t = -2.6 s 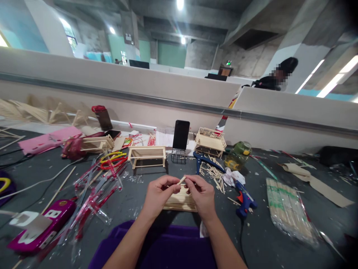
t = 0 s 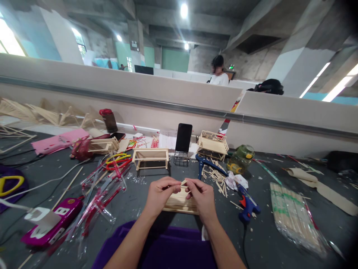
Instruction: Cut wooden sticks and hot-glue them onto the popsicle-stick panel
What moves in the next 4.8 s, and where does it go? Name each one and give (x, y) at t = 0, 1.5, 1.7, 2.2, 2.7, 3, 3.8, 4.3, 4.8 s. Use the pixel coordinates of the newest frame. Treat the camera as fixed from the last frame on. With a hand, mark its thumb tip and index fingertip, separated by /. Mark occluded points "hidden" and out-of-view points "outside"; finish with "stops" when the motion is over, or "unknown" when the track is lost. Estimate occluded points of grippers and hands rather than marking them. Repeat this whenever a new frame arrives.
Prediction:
short wooden stick: (183, 182) (176, 179) (172, 177) (160, 183) (164, 188) (170, 190) (168, 201) stops
left hand: (180, 186)/(183, 185) (177, 182)/(178, 179) (173, 180)/(173, 176) (160, 185)/(159, 181) (163, 190)/(163, 185) (168, 193)/(169, 188) (167, 201)/(169, 197) (186, 248)/(195, 218) (140, 225)/(146, 204)
right hand: (189, 181)/(185, 180) (213, 174)/(213, 171) (218, 173)/(215, 175) (221, 174)/(221, 167) (202, 190)/(200, 175) (184, 185)/(183, 187) (255, 214)/(226, 195) (182, 266)/(173, 239) (287, 265)/(243, 257)

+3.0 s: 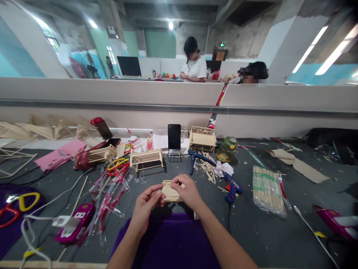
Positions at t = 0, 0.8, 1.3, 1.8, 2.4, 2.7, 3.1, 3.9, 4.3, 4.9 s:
short wooden stick: (164, 188) (165, 195) (165, 195) (166, 195) (166, 195) (166, 195) (166, 195) hidden hidden hidden
left hand: (162, 192)/(163, 187) (163, 196)/(166, 192) (174, 230)/(179, 210) (142, 219)/(145, 203) unknown
right hand: (174, 183)/(174, 184) (227, 199)/(207, 187) (174, 241)/(167, 225) (236, 231)/(215, 229) (203, 188)/(198, 181) (191, 184)/(189, 184) (193, 184)/(190, 184) (188, 185)/(186, 188) (183, 189)/(182, 192) (184, 192)/(183, 193)

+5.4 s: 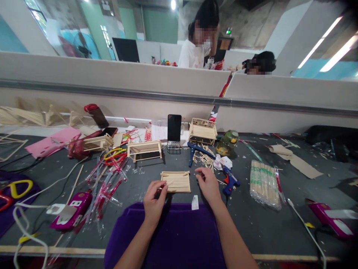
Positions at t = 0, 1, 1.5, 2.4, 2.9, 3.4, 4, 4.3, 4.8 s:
short wooden stick: hidden (168, 186) (154, 182) (160, 182) (157, 176) (156, 176) (154, 177) (155, 175) (154, 174)
short wooden stick: (186, 174) (188, 174) (192, 174) (193, 179) (183, 176) (177, 173) (170, 169) (186, 174) (184, 173)
left hand: (167, 188)/(168, 184) (166, 187)/(166, 181) (152, 181)/(151, 178) (159, 180)/(157, 178) (155, 173)/(154, 171) stops
right hand: (197, 175)/(195, 174) (192, 174)/(189, 172) (196, 174)/(195, 175) (197, 178)/(197, 180) (183, 177)/(182, 177) (174, 174)/(173, 175) (174, 171)/(174, 171) (188, 177)/(186, 171) (185, 174)/(182, 173)

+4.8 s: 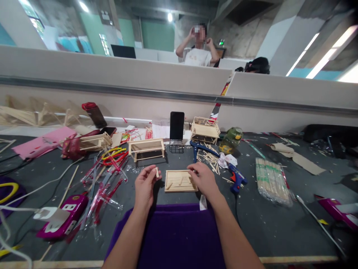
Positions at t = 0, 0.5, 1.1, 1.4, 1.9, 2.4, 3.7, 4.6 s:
short wooden stick: (157, 173) (160, 158) (155, 159) (156, 158) (156, 156) (158, 158) (165, 161) (168, 162)
left hand: (157, 170)/(155, 167) (161, 157)/(159, 154) (153, 157)/(151, 155) (155, 158)/(153, 155) (155, 158)/(151, 156) (158, 159)/(154, 157) (164, 160)/(161, 158) (168, 162)/(165, 160)
right hand: (191, 172)/(187, 170) (183, 182)/(177, 182) (184, 180)/(180, 181) (187, 168)/(187, 168) (184, 171)/(183, 167) (184, 167)/(183, 167) (194, 172)/(191, 168) (175, 172)/(177, 157)

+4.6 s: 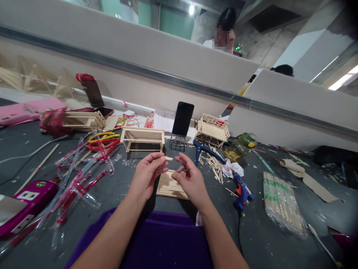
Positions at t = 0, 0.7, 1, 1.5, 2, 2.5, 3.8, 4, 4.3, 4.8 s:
short wooden stick: (167, 158) (157, 151) (154, 149) (164, 155) (165, 154) (168, 161) (171, 163) (170, 162) (169, 161) (167, 160)
left hand: (167, 159)/(164, 155) (154, 153)/(151, 149) (153, 150)/(150, 145) (164, 155)/(161, 149) (163, 155)/(161, 150) (167, 157)/(166, 153) (170, 159)/(169, 155) (169, 158)/(168, 154) stops
right hand: (174, 173)/(178, 155) (258, 167)/(244, 172) (229, 161)/(234, 151) (209, 165)/(204, 160) (229, 166)/(220, 171) (208, 167)/(205, 169) (204, 174)/(202, 179) (224, 164)/(217, 170) (215, 166)/(213, 165) (197, 170)/(196, 170)

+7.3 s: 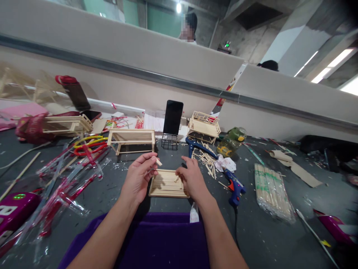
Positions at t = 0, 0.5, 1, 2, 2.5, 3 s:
short wooden stick: (158, 161) (158, 161) (158, 161) (171, 172) (175, 167) (176, 165)
short wooden stick: (177, 179) (176, 177) (178, 166) (180, 167) (179, 166) (179, 164)
left hand: (158, 158)/(157, 155) (157, 158)/(156, 155) (157, 158)/(156, 154) (173, 168)/(173, 166) stops
right hand: (182, 174)/(176, 174) (182, 172)/(177, 173) (186, 168)/(180, 165) (188, 163)/(184, 162) (186, 164)/(181, 162) (185, 166)/(183, 161)

